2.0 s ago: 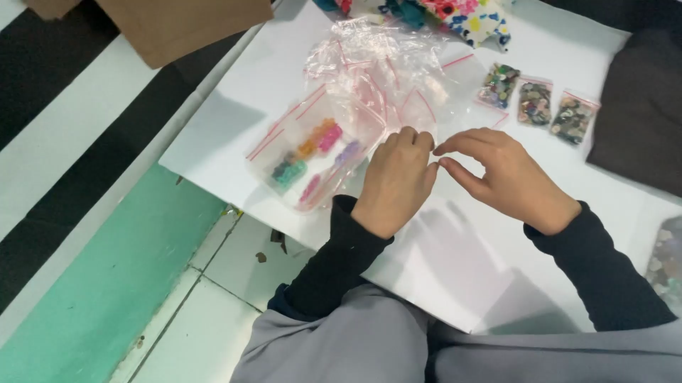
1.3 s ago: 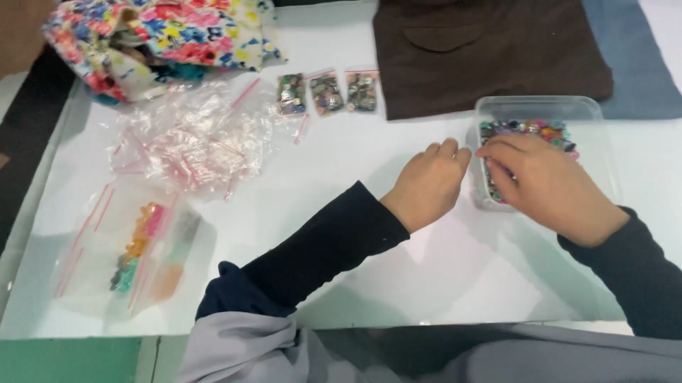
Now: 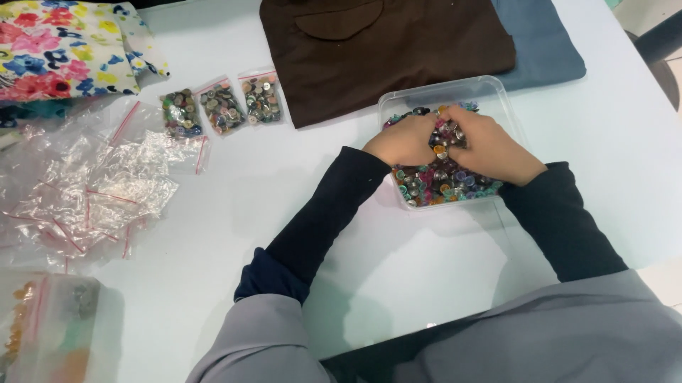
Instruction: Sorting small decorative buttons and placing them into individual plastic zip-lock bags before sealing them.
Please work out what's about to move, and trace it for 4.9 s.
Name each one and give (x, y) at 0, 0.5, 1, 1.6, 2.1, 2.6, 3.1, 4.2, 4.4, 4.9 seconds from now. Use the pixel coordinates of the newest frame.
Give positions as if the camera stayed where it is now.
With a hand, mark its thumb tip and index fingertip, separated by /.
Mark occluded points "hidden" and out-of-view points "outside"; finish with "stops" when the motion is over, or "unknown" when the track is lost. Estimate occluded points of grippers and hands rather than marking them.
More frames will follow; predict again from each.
small translucent purple button: hidden hidden hidden hidden hidden hidden (454, 107) (300, 174) stops
left hand: (427, 156)/(434, 125) (444, 134)/(453, 104) (440, 136)/(447, 101) (430, 133)/(434, 111) (427, 139)/(430, 134) (434, 115)/(440, 111) (454, 114)/(460, 97) (300, 181)/(301, 171) stops
right hand: (449, 148)/(440, 119) (467, 120)/(452, 109) (459, 119)/(444, 113) (458, 143)/(450, 123) (458, 144)/(443, 122) (455, 126)/(449, 120) (451, 122)/(448, 121) (331, 177)/(328, 168) (321, 181)/(321, 171) (323, 180)/(320, 171)

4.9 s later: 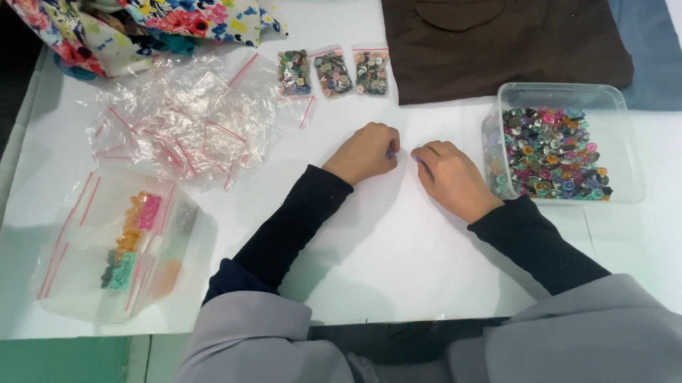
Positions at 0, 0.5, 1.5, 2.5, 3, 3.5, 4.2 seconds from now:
left hand: (392, 158)/(393, 153) (413, 143)/(415, 115) (516, 127)/(517, 133) (538, 117)/(554, 98) (529, 152)/(527, 131) (516, 137)/(513, 141) (541, 121)/(545, 113)
right hand: (418, 162)/(415, 154) (429, 160)/(423, 137) (547, 148)/(545, 125) (585, 104)/(563, 109) (564, 141)/(550, 118) (545, 160)/(541, 127) (568, 124)/(557, 112)

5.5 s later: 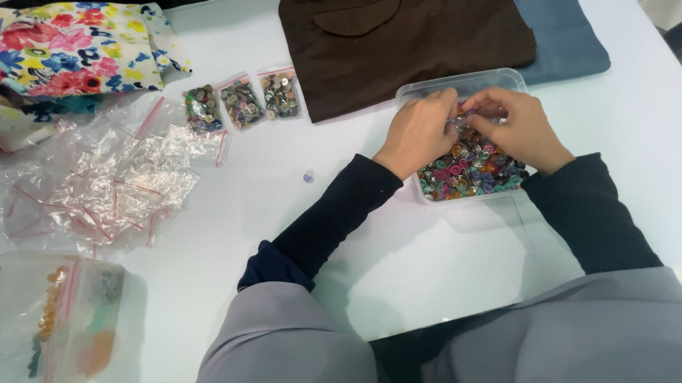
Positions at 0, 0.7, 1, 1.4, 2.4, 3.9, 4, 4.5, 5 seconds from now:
small translucent purple button: (341, 172) (341, 172) (341, 172) (340, 169) (337, 162) (328, 164) stops
small translucent purple button: hidden (381, 101) (302, 120) (293, 138) (274, 173) hidden hidden hidden hidden
left hand: (448, 128)/(448, 118) (389, 107)/(390, 101) (313, 127)/(315, 119) (261, 181)/(254, 172) (284, 185)/(281, 169) (292, 177)/(296, 169) (295, 176)/(298, 169) (281, 173)/(282, 161) (283, 165)/(281, 157)
right hand: (468, 120)/(465, 107) (449, 107)/(457, 101) (379, 135)/(378, 122) (297, 171)/(295, 164) (341, 169)/(337, 163) (326, 172)/(320, 167) (326, 172)/(320, 167) (322, 174)/(314, 161) (323, 162)/(315, 152)

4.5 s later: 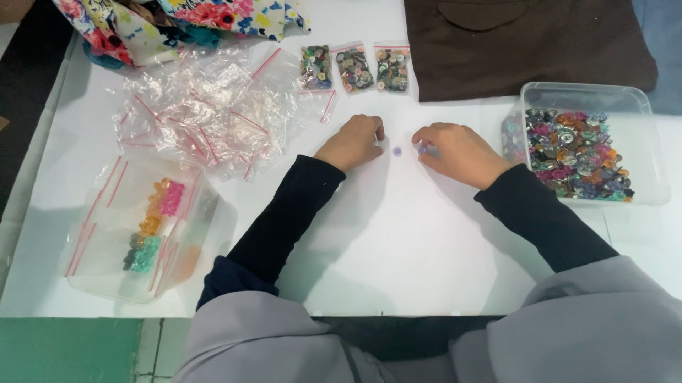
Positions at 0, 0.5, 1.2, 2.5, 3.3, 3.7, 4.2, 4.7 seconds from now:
small translucent purple button: (422, 149) (438, 147) stops
small translucent purple button: hidden hidden hidden (583, 116) hidden hidden hidden (493, 88)
left hand: (377, 149)/(379, 138) (383, 142)/(381, 134) (546, 166)/(550, 144) (572, 120)/(575, 111) (586, 124)/(594, 117) (587, 109)/(590, 105) (597, 114)/(601, 105) (497, 92)/(495, 87)
right hand: (424, 157)/(417, 144) (432, 145)/(424, 135) (548, 178)/(551, 142) (601, 134)/(581, 108) (587, 133)/(571, 119) (599, 132)/(581, 107) (575, 131)/(582, 128) (573, 111)/(574, 111)

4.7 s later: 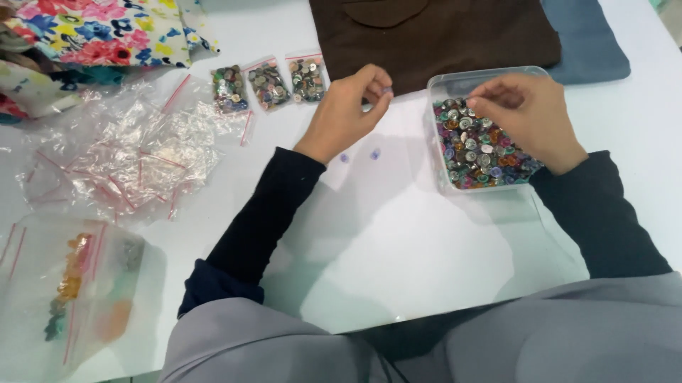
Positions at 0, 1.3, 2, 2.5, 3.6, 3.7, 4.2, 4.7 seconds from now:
small translucent purple button: (386, 91) (352, 150) (353, 149) (356, 150) hidden hidden (355, 149) (355, 149)
left hand: (389, 95)/(387, 89) (351, 160)/(354, 150) (355, 160)/(356, 149) (357, 162)/(358, 150) (351, 159)/(361, 143) (358, 153)/(367, 135) (448, 137)/(451, 134) (452, 130)/(451, 139)
right hand: (468, 102)/(471, 101) (380, 152)/(377, 145) (381, 153)/(376, 142) (379, 152)/(376, 144) (383, 147)/(384, 141) (392, 145)/(390, 135) (483, 126)/(469, 123) (474, 137)/(470, 115)

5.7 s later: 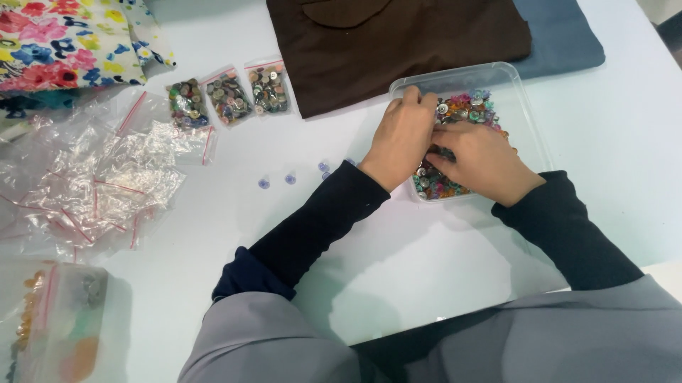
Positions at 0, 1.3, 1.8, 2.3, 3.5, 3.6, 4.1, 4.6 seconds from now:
small translucent purple button: hidden (322, 109) hidden hidden hidden (271, 177) stops
small translucent purple button: hidden (370, 146) (305, 176) hidden (298, 179) stops
left hand: (427, 120)/(426, 114) (329, 120)/(344, 102) (259, 169)/(268, 157) (264, 174)/(267, 171) (275, 205)/(276, 176) (272, 199)/(274, 174) (280, 188)/(283, 174) (279, 187)/(278, 174)
right hand: (429, 158)/(425, 143) (375, 148)/(359, 141) (304, 181)/(299, 176) (298, 184)/(293, 181) (301, 188)/(293, 180) (302, 187)/(294, 178) (305, 185)/(298, 176) (300, 187)/(294, 179)

